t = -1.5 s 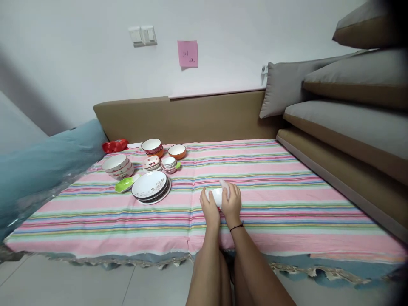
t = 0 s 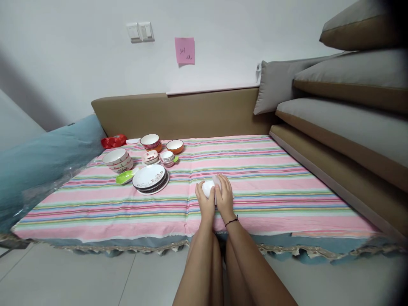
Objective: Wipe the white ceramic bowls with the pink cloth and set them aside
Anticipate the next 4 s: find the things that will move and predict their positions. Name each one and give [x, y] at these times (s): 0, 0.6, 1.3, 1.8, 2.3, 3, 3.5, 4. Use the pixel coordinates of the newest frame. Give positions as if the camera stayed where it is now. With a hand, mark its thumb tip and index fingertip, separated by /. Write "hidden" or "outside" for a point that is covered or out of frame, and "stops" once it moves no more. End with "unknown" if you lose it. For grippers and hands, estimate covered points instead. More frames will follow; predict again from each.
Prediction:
pink cloth: [217, 181] [230, 188] [223, 180] [225, 182] [227, 185] [220, 181] [222, 184] [213, 181]
left hand: [211, 188]/[205, 182] [208, 188]/[205, 184] [210, 187]/[204, 184] [204, 186]/[201, 189] [206, 188]/[207, 182] [209, 187]/[205, 186] [202, 188]/[202, 184] [205, 187]/[203, 183]
right hand: [219, 186]/[217, 175] [233, 182]/[228, 177] [224, 183]/[224, 174] unknown

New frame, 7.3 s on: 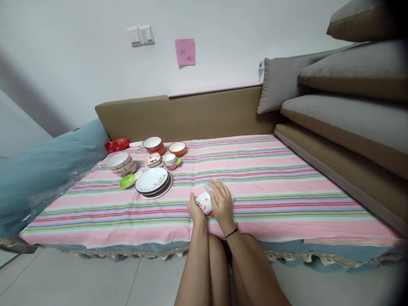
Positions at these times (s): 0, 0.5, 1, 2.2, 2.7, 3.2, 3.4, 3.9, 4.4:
white ceramic bowl with red base: [205, 203] [213, 204] [221, 204] [231, 222] [235, 253] [237, 264] [231, 268] [234, 253] [227, 253]
pink cloth: [210, 189] hidden hidden [249, 215] [254, 245] [253, 252] [238, 253] [248, 246] [234, 231]

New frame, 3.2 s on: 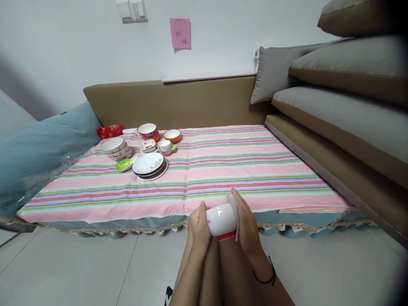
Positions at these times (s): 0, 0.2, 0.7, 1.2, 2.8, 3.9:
white ceramic bowl with red base: [222, 222] [217, 224] [220, 215] [214, 215] [207, 194] [208, 162]
pink cloth: [235, 212] [223, 212] [232, 209] [221, 199] [213, 182] [214, 157]
left hand: [204, 202]/[207, 220] [204, 203]/[211, 220] [206, 196]/[207, 213] [206, 194]/[208, 209] [195, 173]/[200, 189] [199, 152]/[200, 162]
right hand: [239, 207]/[232, 191] [228, 221]/[223, 201] [232, 196]/[226, 200] [219, 196]/[218, 201] [213, 186]/[210, 171] [214, 152]/[213, 151]

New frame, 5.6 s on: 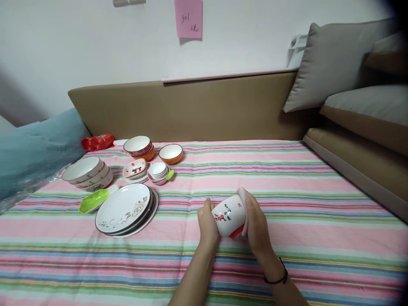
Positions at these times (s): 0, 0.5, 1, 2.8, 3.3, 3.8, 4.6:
white ceramic bowl with red base: [229, 217] [231, 216] [250, 207] [267, 205] [242, 217] [255, 221] [244, 207]
pink cloth: [244, 207] [253, 212] [258, 235] [261, 235] [258, 213] [273, 203] [263, 201]
left hand: [211, 197]/[210, 215] [205, 196]/[203, 216] [223, 196]/[222, 201] [223, 200]/[223, 193] unknown
right hand: [248, 201]/[242, 190] [252, 202]/[239, 202] [273, 205]/[257, 207] [291, 203]/[276, 206] [256, 206]/[250, 211] [279, 193]/[270, 198] [268, 192]/[257, 197]

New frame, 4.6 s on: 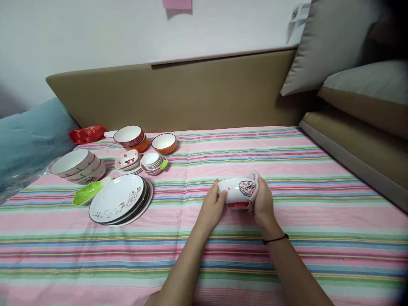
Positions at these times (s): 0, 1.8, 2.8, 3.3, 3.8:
white ceramic bowl with red base: [237, 193] [229, 206] [224, 206] [234, 206] [237, 206]
pink cloth: [254, 187] [244, 196] [223, 184] [231, 185] hidden
left hand: [227, 191]/[223, 180] [208, 181]/[212, 200] [213, 183]/[221, 201] [221, 184]/[229, 203] [220, 182]/[220, 201]
right hand: [260, 178]/[249, 183] [243, 181]/[236, 189] [227, 190]/[221, 178] [239, 177]/[241, 193] unknown

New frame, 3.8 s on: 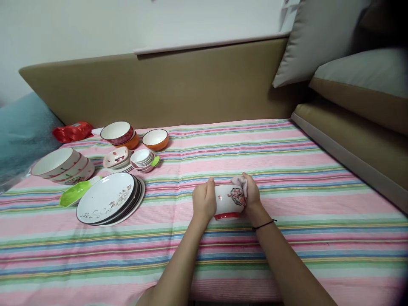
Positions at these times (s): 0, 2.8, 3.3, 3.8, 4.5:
white ceramic bowl with red base: [228, 201] [221, 194] [239, 190] [256, 187] hidden
left hand: [211, 178]/[211, 196] [196, 178]/[203, 180] [196, 174]/[206, 170] [205, 185]/[200, 191] [207, 186]/[202, 193]

